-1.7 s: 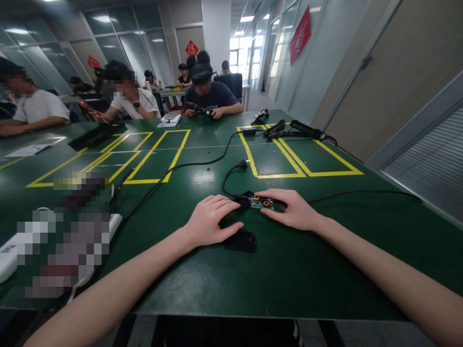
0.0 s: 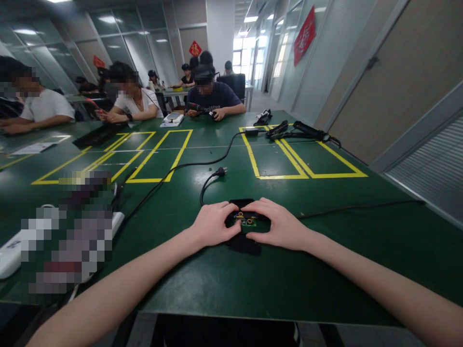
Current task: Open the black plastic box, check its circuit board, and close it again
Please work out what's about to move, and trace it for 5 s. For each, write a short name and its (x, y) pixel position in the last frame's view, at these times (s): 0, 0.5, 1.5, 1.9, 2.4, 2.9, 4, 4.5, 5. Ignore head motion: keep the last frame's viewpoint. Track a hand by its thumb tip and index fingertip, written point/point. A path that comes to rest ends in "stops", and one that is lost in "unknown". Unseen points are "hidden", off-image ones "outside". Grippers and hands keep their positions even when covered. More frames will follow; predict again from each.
left hand: (238, 221)/(238, 214) (238, 221)/(239, 212) (229, 218)/(238, 214) (230, 218)/(236, 212) (233, 222)/(237, 209) (235, 224)/(237, 207) (230, 212)/(234, 208) (227, 222)/(229, 224) (227, 226)/(228, 228)
right hand: (248, 235)/(239, 214) (250, 222)/(246, 211) (264, 219)/(263, 218) (261, 215)/(258, 215) (257, 224)/(252, 210) (256, 224)/(248, 208) (262, 213)/(255, 208) (262, 222)/(258, 222) (262, 225)/(258, 226)

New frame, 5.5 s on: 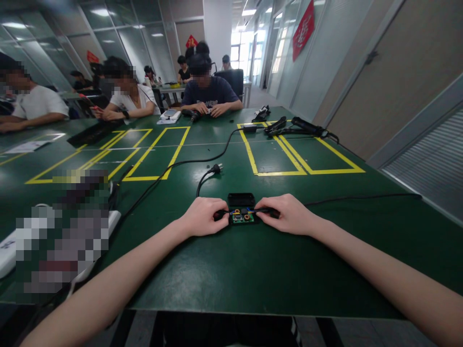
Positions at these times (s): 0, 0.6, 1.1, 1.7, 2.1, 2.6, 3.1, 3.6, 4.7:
black plastic box lid: (241, 200) (241, 200) (241, 200) (241, 200) (241, 200) (242, 199) (243, 200) (244, 209) (247, 214)
left hand: (226, 216)/(225, 218) (232, 216)/(233, 216) (231, 215)/(231, 220) (239, 221)/(235, 210) (238, 227)/(238, 191) (238, 226)/(238, 195) (239, 226)/(237, 197) (237, 224)/(237, 210) (239, 226)/(241, 217)
right hand: (258, 215)/(255, 215) (257, 207)/(263, 217) (256, 207)/(264, 215) (255, 204)/(266, 212) (255, 202)/(243, 193) (255, 203)/(244, 194) (255, 204)/(245, 197) (254, 206)/(252, 207) (254, 216)/(265, 220)

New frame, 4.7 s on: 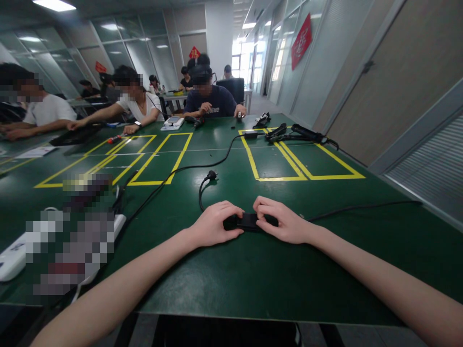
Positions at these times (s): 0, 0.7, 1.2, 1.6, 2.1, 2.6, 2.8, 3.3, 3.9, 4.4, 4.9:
left hand: (241, 231)/(243, 221) (243, 235)/(242, 223) (242, 233)/(242, 223) (242, 233)/(243, 222) (242, 232)/(243, 220) (247, 232)/(248, 217) (249, 232)/(249, 219) (250, 230)/(244, 219) (250, 232)/(244, 219) (250, 230)/(246, 218) (247, 229)/(243, 215)
right hand: (256, 221)/(267, 225) (254, 209)/(263, 216) (254, 209)/(263, 218) (253, 209)/(264, 217) (253, 207)/(263, 218) (253, 206)/(264, 219) (253, 207)/(265, 220) (253, 233)/(263, 228) stops

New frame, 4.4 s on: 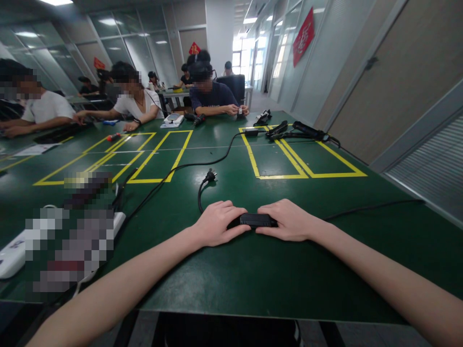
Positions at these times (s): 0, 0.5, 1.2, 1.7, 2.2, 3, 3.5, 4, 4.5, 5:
left hand: (251, 228)/(246, 216) (247, 227)/(244, 213) (246, 227)/(243, 211) (243, 225)/(242, 214) (240, 221)/(240, 218) (240, 229)/(239, 222) (239, 229)/(240, 220) (238, 229)/(240, 217) (239, 228)/(239, 222) (238, 231)/(238, 224)

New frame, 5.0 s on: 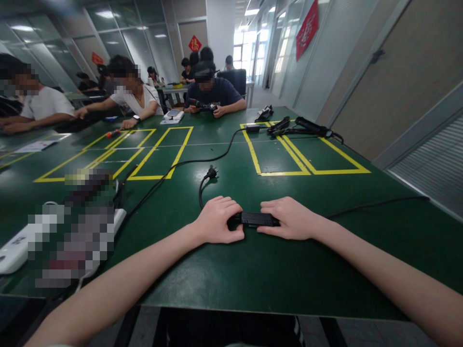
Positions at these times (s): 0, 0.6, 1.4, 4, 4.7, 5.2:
green circuit board with black power cord: hidden hidden hidden hidden (345, 165) (288, 183)
black plastic box base: (256, 223) (256, 225) (253, 219) hidden (330, 170) (279, 187)
left hand: (239, 227)/(239, 220) (251, 229)/(241, 217) (249, 226)/(242, 214) (242, 218)/(249, 210) stops
right hand: (255, 229)/(267, 225) (255, 227)/(262, 219) (269, 213)/(249, 206) unknown

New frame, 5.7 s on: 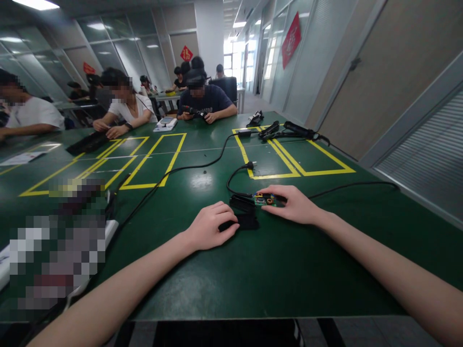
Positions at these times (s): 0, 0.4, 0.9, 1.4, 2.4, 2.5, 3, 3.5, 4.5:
green circuit board with black power cord: (264, 200) (254, 208) (248, 218) (251, 223) (244, 215) (244, 215) (242, 213) (245, 213) (244, 224)
black plastic box base: (247, 223) (246, 233) stops
left hand: (238, 225)/(239, 226) (237, 223)/(235, 227) (239, 222)/(239, 211) (238, 220)/(232, 222) (234, 216)/(233, 212) (233, 215)/(234, 210) (229, 213)/(236, 207) (232, 217)/(234, 208) (222, 213)/(215, 224)
right hand: (263, 206)/(255, 197) (256, 213)/(249, 211) (247, 226)/(239, 218) (249, 229)/(244, 220) (249, 222)/(243, 212) (248, 222)/(242, 212) (245, 219)/(240, 209) (255, 203)/(251, 204) (256, 213)/(273, 220)

